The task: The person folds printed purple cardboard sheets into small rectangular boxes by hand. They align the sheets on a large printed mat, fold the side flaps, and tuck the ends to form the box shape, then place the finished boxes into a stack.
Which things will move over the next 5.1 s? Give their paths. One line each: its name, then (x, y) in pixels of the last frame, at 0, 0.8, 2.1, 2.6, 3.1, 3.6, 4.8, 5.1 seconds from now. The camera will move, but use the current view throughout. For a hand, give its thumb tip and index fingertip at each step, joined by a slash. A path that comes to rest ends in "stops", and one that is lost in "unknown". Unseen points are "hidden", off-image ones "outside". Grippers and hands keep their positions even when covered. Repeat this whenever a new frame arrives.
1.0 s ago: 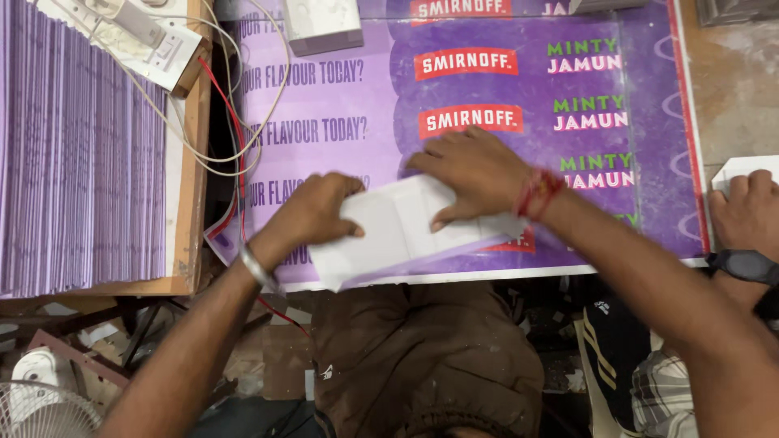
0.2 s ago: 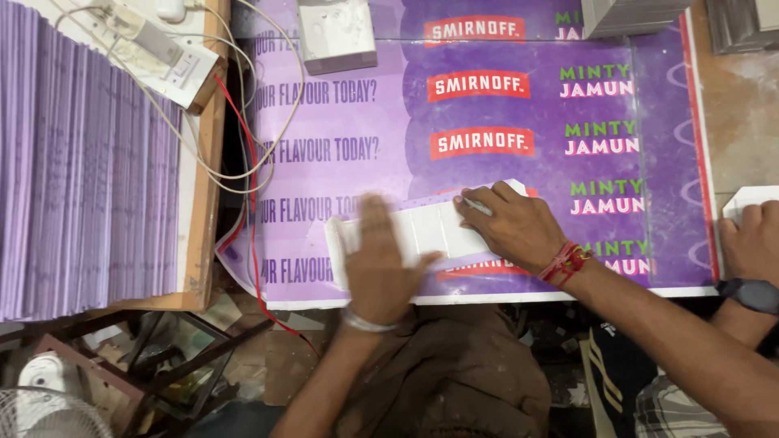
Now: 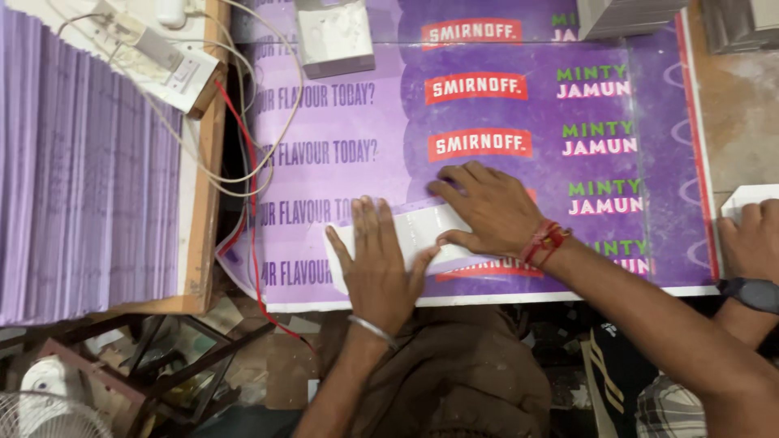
white cardboard box blank with purple edges: (424, 237) (431, 244) (424, 240) (428, 255) (429, 255) (420, 257) (416, 249) (416, 251)
left hand: (430, 249)/(372, 208) (395, 178)/(372, 108) (391, 166)/(353, 114) (397, 195)/(402, 165) (459, 228)/(430, 159) (404, 321)/(372, 298) (395, 182)/(383, 108) (396, 182)/(369, 104)
right hand: (443, 235)/(445, 190) (458, 187)/(466, 152) (455, 187)/(468, 115) (457, 197)/(453, 161) (466, 192)/(454, 174) (448, 192)/(465, 143) (464, 192)/(475, 171) (462, 194)/(472, 173)

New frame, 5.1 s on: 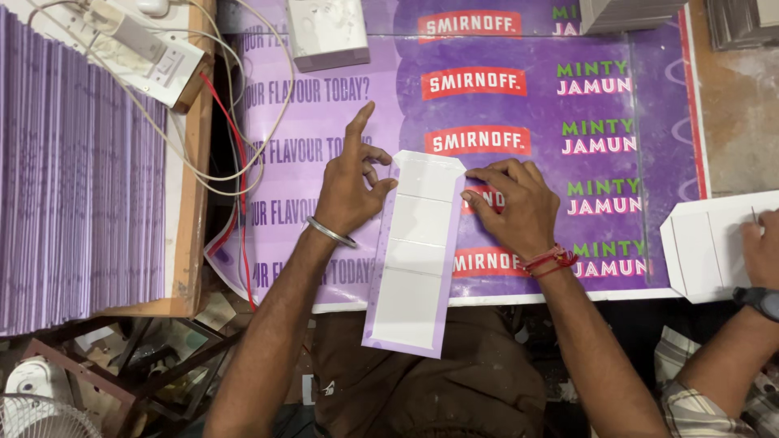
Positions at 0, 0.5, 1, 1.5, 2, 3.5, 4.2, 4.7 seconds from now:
white cardboard box blank with purple edges: (415, 254) (415, 254) (416, 259) (445, 276) (442, 273) (442, 280) (450, 290) (441, 287)
left hand: (394, 184)/(367, 104) (396, 184)/(389, 105) (392, 193)/(361, 150) (403, 204)/(381, 163) (390, 202)/(382, 161) (409, 212)/(402, 181) (462, 251)/(422, 180) (471, 253)/(425, 185)
right hand: (462, 196)/(472, 176) (463, 196)/(469, 177) (462, 199)/(470, 172) (452, 216)/(462, 159) (447, 215)/(469, 181) (450, 227)/(453, 170) (449, 220)/(448, 207) (444, 218)/(470, 196)

